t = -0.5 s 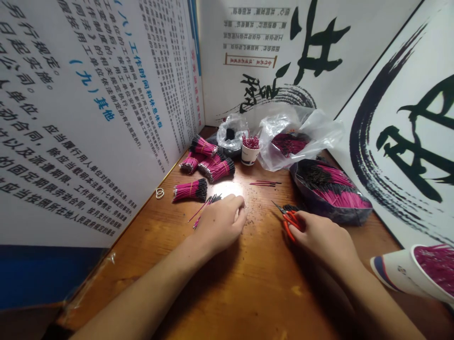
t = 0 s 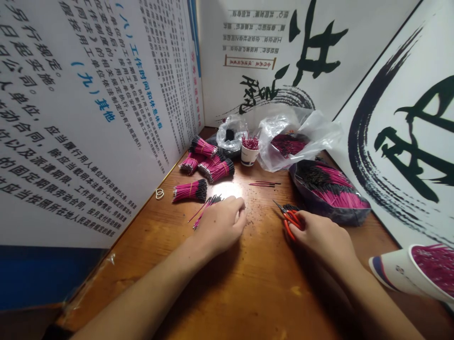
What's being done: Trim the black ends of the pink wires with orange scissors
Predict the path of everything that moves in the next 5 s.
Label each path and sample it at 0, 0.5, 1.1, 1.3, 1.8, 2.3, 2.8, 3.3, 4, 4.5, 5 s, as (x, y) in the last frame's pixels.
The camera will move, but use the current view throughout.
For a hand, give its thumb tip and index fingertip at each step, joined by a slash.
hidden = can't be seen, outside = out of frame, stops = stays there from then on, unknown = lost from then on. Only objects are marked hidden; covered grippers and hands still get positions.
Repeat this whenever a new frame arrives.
orange-handled scissors: (288, 218) (287, 219) (274, 229) (271, 231) (271, 224) stops
pink wire with black end: hidden hidden (257, 221) (257, 224) (250, 217) (252, 209) (252, 207) (249, 206) (247, 203) stops
left hand: (241, 211)/(241, 218) (243, 214)/(242, 221) (266, 228)/(267, 234) (265, 225)/(265, 235) (251, 207)/(251, 224) (252, 206)/(258, 215) (252, 206)/(263, 209) (252, 208)/(251, 214) (253, 206)/(252, 209) stops
right hand: (289, 222)/(297, 230) (289, 223)/(295, 230) (276, 234)/(274, 235) (271, 239)/(270, 241) (271, 232)/(271, 234) (270, 234)/(268, 235) (270, 235)/(268, 234) stops

